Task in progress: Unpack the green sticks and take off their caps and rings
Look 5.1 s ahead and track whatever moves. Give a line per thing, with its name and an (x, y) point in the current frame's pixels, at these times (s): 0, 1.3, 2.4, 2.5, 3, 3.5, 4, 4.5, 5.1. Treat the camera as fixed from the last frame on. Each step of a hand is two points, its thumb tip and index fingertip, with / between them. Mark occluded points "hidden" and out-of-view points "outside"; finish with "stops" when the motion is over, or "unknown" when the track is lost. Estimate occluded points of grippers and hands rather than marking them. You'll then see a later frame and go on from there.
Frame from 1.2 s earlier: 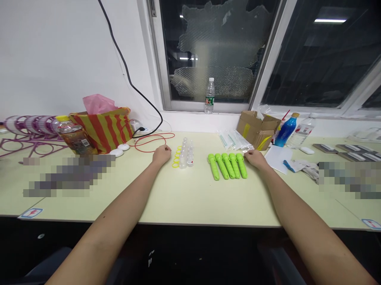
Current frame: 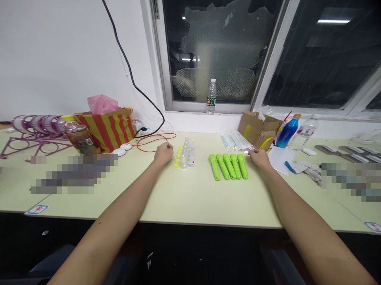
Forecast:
small white cap insert with red dot: (191, 161) (192, 158) (192, 145) (194, 147) (197, 152) (199, 153) (188, 144) (200, 166) (202, 166)
left hand: (171, 150)/(173, 150) (194, 158)/(195, 157) (187, 139)/(187, 139) (190, 141)/(189, 140) (195, 145)/(194, 143) (198, 148)/(198, 146) (187, 140)/(186, 139) (201, 160)/(200, 156) (175, 165)/(172, 165)
right hand: (250, 152)/(248, 155) (209, 171)/(210, 166) (207, 170)/(206, 167) (205, 170)/(206, 170) (202, 171)/(204, 172) (202, 171)/(205, 171) (206, 167)/(209, 168) (212, 160)/(215, 161) (209, 165)/(212, 167)

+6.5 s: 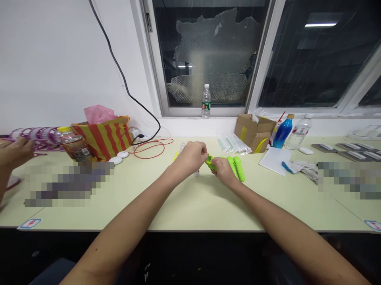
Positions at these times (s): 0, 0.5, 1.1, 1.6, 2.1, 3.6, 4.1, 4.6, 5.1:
left hand: (207, 156)/(206, 159) (209, 160)/(206, 162) (208, 171)/(205, 164) (209, 162)/(212, 160) (204, 164)/(213, 160) (204, 155)/(201, 154) (197, 164)/(199, 161) (201, 163)/(196, 167) (202, 158)/(200, 157)
right hand: (212, 160)/(216, 169) (215, 159)/(217, 169) (210, 158)/(209, 170) (209, 156)/(207, 168) (208, 157)/(206, 170) (207, 162)/(210, 156) (210, 167)/(209, 158) (207, 168)/(207, 161) (207, 166)/(208, 157)

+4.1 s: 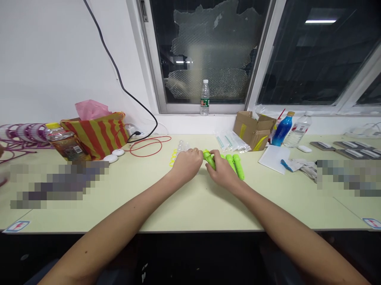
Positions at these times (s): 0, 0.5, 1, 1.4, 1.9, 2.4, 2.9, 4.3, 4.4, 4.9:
green plastic stick: (212, 162) (210, 164) (211, 162) (210, 164) (211, 168) (214, 174) (213, 163) (212, 174) stops
yellow plastic ring: (206, 155) (203, 160) (204, 156) (204, 159) (204, 161) (203, 162) (207, 155) (206, 164) stops
left hand: (196, 162)/(198, 160) (199, 161)/(195, 165) (201, 156)/(199, 155) (197, 157)/(197, 160) (195, 161)/(194, 161) (199, 163)/(194, 164) (201, 155)/(199, 154) (205, 158)/(208, 158) stops
right hand: (209, 165)/(208, 156) (206, 167)/(206, 159) (206, 165)/(207, 155) (204, 165)/(206, 158) (203, 167)/(207, 168) (202, 164)/(205, 169) (206, 162)/(212, 164) (208, 157)/(203, 163) (208, 157)/(204, 164) (206, 161)/(205, 164)

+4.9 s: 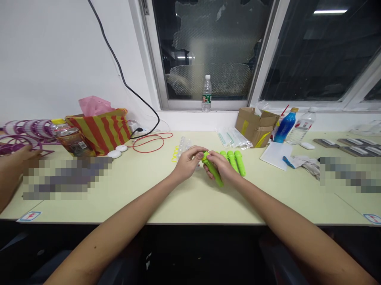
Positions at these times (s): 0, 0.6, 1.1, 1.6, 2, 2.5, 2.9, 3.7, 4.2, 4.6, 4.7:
green plastic stick: (213, 169) (214, 169) (213, 170) (216, 173) (216, 175) (219, 178) (216, 175) stops
left hand: (204, 153)/(208, 152) (205, 155)/(210, 153) (204, 155)/(209, 153) (206, 157)/(209, 155) (207, 157)/(211, 153) (209, 159)/(213, 159) (205, 156)/(211, 156) stops
right hand: (207, 156)/(207, 159) (210, 156)/(211, 159) (210, 154)/(207, 160) (205, 159)/(207, 164) (207, 156)/(206, 165) (204, 168)/(208, 169) (209, 155)/(205, 163) (208, 163)/(207, 167) (208, 158)/(205, 162) stops

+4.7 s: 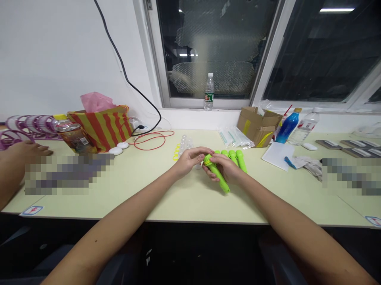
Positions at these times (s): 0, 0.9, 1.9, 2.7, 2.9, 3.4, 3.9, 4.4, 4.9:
green plastic stick: (217, 173) (213, 169) (216, 171) (212, 167) (212, 165) (215, 168) (217, 169) (216, 169) (213, 169)
left hand: (206, 155)/(214, 155) (207, 154)/(211, 151) (205, 154)/(207, 144) (208, 153)/(206, 148) (208, 153)/(205, 147) (207, 154)/(208, 150) (208, 154)/(208, 154) (206, 155)/(207, 156) (204, 154)/(204, 155)
right hand: (209, 159)/(208, 162) (209, 154)/(204, 152) (212, 157)/(207, 149) (210, 155)/(207, 149) (212, 152)/(208, 148) (210, 155)/(208, 160) (207, 158)/(208, 161) (211, 152)/(208, 160) (212, 151)/(207, 158)

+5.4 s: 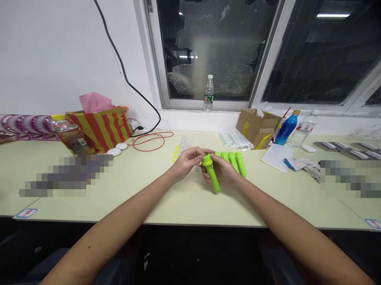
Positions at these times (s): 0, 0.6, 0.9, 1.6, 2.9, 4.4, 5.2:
green plastic stick: (212, 173) (213, 173) (213, 173) (215, 169) (214, 170) (219, 164) (213, 173)
small white cap insert with red dot: (199, 166) (199, 166) (199, 166) (199, 166) hidden (196, 165) (198, 156)
yellow plastic ring: (207, 162) (207, 161) (207, 162) (210, 161) (208, 161) (213, 153) (204, 162)
left hand: (204, 157)/(204, 161) (203, 156)/(203, 160) (202, 156)/(202, 160) (205, 160)/(205, 162) (205, 163)/(211, 154) (199, 163)/(202, 157) (195, 148)/(195, 150)
right hand: (210, 155)/(204, 161) (211, 158)/(205, 160) (211, 161)/(206, 160) (205, 165)/(206, 165) (206, 167)/(205, 165) (211, 157)/(212, 154) (206, 159)/(204, 164)

